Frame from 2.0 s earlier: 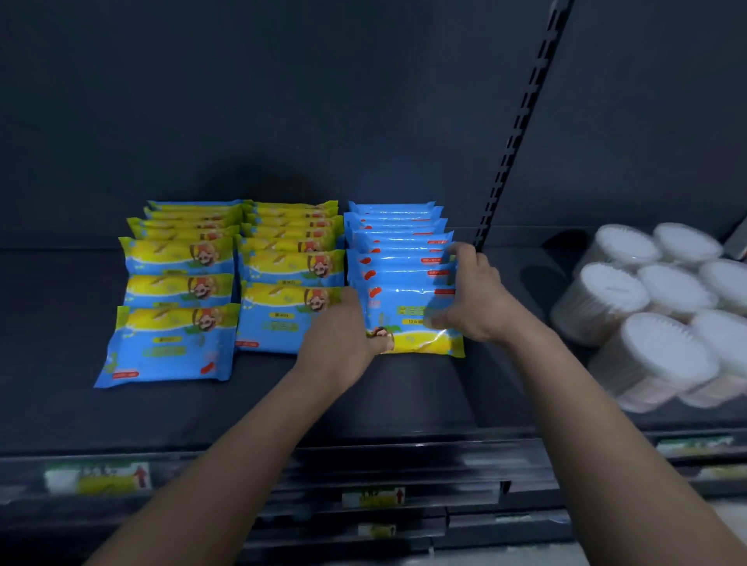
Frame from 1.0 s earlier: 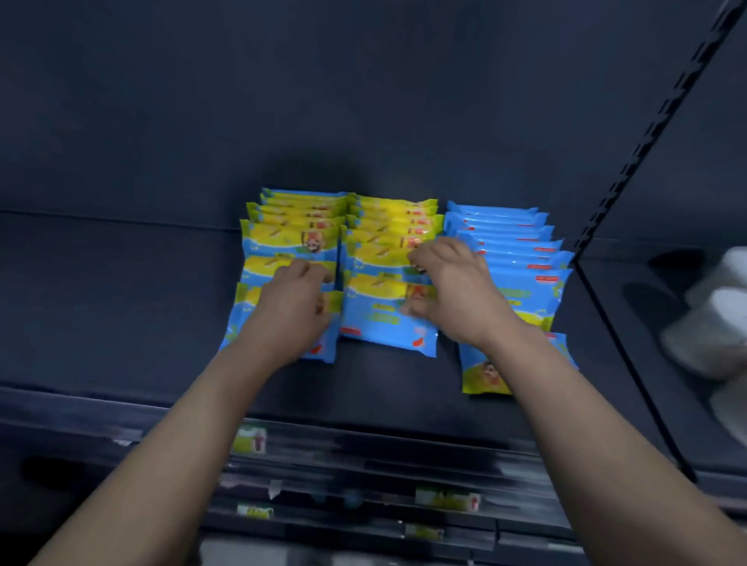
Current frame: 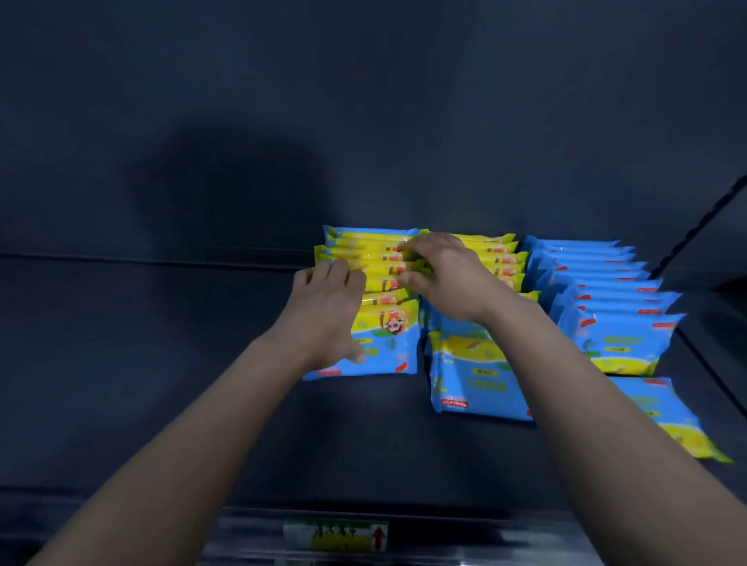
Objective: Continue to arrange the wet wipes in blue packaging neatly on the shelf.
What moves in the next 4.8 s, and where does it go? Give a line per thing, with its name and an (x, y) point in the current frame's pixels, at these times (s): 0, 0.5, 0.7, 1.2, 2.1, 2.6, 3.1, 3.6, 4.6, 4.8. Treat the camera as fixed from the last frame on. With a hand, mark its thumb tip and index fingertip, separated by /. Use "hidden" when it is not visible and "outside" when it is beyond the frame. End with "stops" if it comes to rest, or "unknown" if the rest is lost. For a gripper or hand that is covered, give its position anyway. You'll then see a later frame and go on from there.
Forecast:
bunch of blue and yellow wet wipe packs: (369, 301) (376, 289) (374, 293) (292, 314) (229, 317) (215, 283) (257, 306) (230, 308) (270, 327) (318, 314)
blue and yellow wet wipe pack: (368, 341) (374, 324) (370, 327) (282, 346) (218, 342) (203, 300) (257, 319) (233, 327) (269, 355) (315, 341)
left hand: (367, 349)/(363, 280) (374, 338)/(375, 241) (370, 339)/(367, 240) (289, 357)/(293, 257) (218, 355)/(228, 263) (215, 315)/(190, 243) (236, 310)/(271, 286) (219, 341)/(222, 277) (242, 360)/(242, 266) (309, 348)/(283, 248)
right hand: (398, 272)/(400, 242) (399, 257)/(401, 227) (411, 240)/(396, 228) (356, 256)/(352, 251) (255, 368)/(291, 269) (238, 302)/(279, 243) (265, 344)/(284, 250) (242, 333)/(242, 242) (285, 354)/(298, 249) (331, 337)/(347, 244)

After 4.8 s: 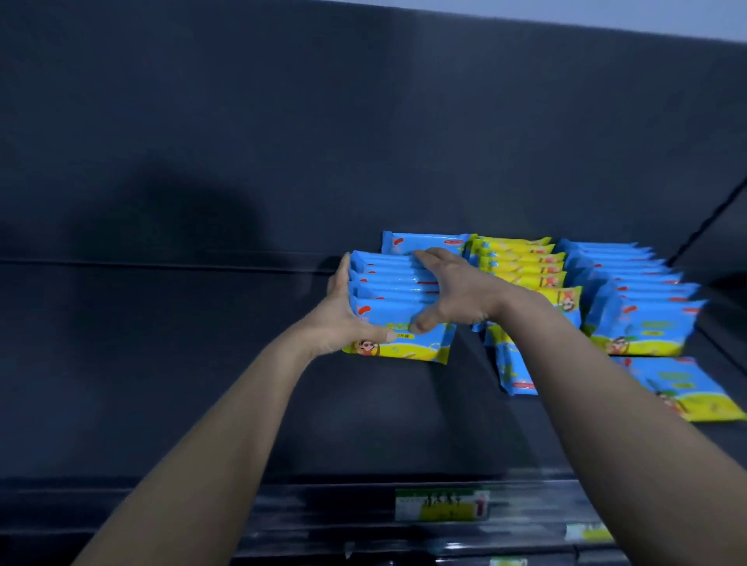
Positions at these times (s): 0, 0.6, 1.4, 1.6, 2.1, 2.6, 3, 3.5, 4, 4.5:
bunch of blue and yellow wet wipe packs: (397, 308) (434, 284) (447, 279) stops
bunch of blue and yellow wet wipe packs: (528, 286) (528, 286) (546, 304) (539, 304) (542, 294) (538, 296) (541, 295) (549, 287) (574, 289) (589, 326)
blue and yellow wet wipe pack: (400, 331) (437, 305) stops
left hand: (396, 338)/(358, 250) (429, 315)/(408, 261) (553, 355)/(544, 316) (550, 389)/(538, 325) (536, 336)/(536, 241) (539, 333)/(529, 258) (540, 334)/(537, 271) (538, 333)/(530, 279) (568, 345)/(542, 277) (564, 404)/(550, 306)
right hand: (412, 329)/(415, 246) (459, 313)/(462, 233) (572, 286)/(557, 259) (578, 303)/(563, 270) (564, 261)/(543, 232) (538, 249)/(522, 239) (533, 265)/(528, 250) (550, 246)/(536, 226) (581, 252)/(581, 227) (617, 283)/(622, 253)

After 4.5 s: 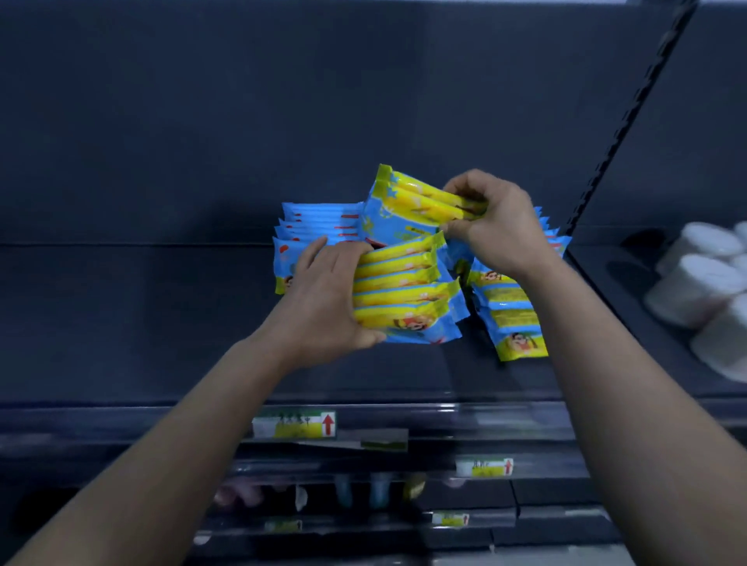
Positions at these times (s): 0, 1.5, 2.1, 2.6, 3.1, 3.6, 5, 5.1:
bunch of blue and yellow wet wipe packs: (406, 266) (368, 325) (369, 322) (372, 320) (356, 293) (341, 311) (344, 325) (362, 324)
left hand: (383, 334)/(370, 249) (369, 355)/(342, 265) (379, 368)/(350, 269) (373, 349)/(363, 254) (361, 320)/(338, 265) (340, 331)/(299, 239) (322, 373)/(288, 276) (338, 375)/(310, 276)
right hand: (443, 230)/(442, 202) (400, 371)/(397, 279) (403, 362)/(389, 284) (402, 357)/(389, 284) (373, 311)/(351, 278) (346, 350)/(335, 284) (360, 357)/(363, 259) (376, 360)/(385, 257)

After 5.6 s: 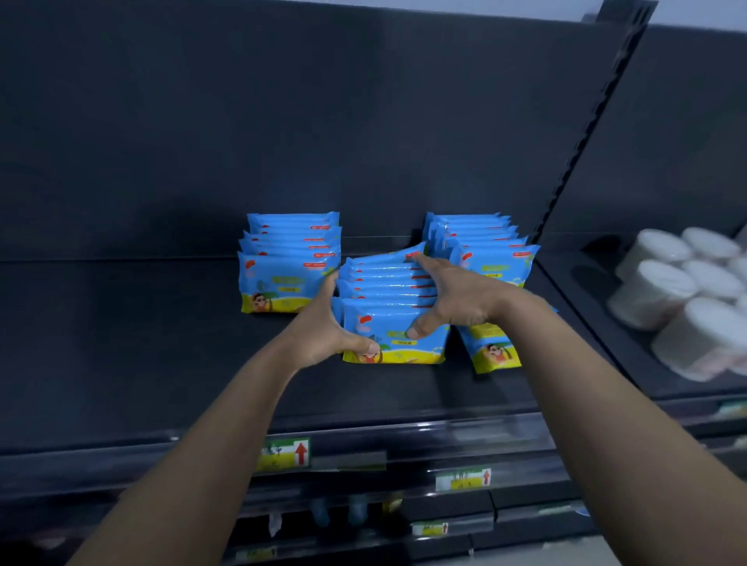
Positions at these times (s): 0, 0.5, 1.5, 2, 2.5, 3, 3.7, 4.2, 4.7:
bunch of blue and yellow wet wipe packs: (392, 309) (393, 291) (394, 296) (394, 297) (393, 295) (384, 262) (388, 257) (378, 252) (382, 256)
blue and yellow wet wipe pack: (286, 284) (286, 284) (286, 284) (286, 284) (286, 284) (286, 284) (286, 284) (289, 328) (278, 333)
left hand: (378, 354)/(359, 279) (395, 306)/(358, 233) (386, 315)/(377, 227) (389, 314)/(374, 231) (392, 317)/(375, 233) (389, 278)/(367, 210) (378, 265)/(367, 214) (290, 353)/(292, 305) (291, 355)/(290, 298)
right hand: (406, 335)/(411, 251) (418, 304)/(412, 242) (387, 234)/(395, 240) (372, 238)/(392, 258) (377, 243)/(395, 256) (402, 221)/(390, 212) (410, 258)/(396, 226) (374, 261)/(369, 233) (397, 258)/(385, 238)

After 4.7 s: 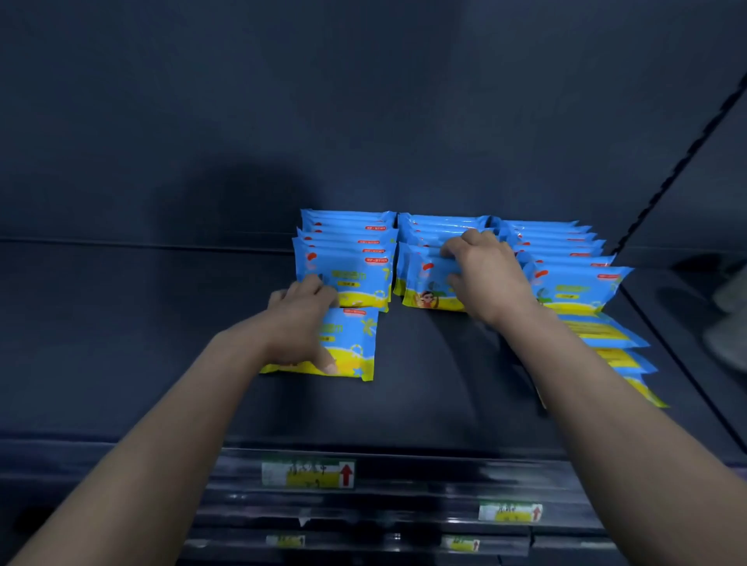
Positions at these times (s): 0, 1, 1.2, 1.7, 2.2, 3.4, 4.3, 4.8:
bunch of blue and yellow wet wipe packs: (439, 264) (435, 263) (442, 265) (443, 263) (443, 263) (444, 271) (449, 270) (453, 269)
row of blue and yellow wet wipe packs: (563, 271) (563, 271) (563, 271) (555, 280) (551, 280) (548, 252) (545, 256) (542, 257)
blue and yellow wet wipe pack: (636, 392) (636, 392) (636, 392) (636, 392) (636, 392) (610, 318) (598, 310) (619, 312)
blue and yellow wet wipe pack: (327, 342) (350, 290) (341, 289) (333, 289) stops
left hand: (338, 365)/(340, 303) (345, 306)/(351, 256) (392, 289)/(397, 254) (573, 382)/(563, 314) (562, 323)/(549, 298) (426, 300)/(432, 276) (452, 287)/(445, 252) (460, 301)/(453, 255)
right hand: (459, 269)/(446, 245) (448, 260)/(440, 235) (470, 264)/(466, 248) (601, 369)/(594, 314) (594, 301)/(614, 285) (558, 301)/(560, 274) (566, 300)/(596, 265) (582, 303)/(613, 251)

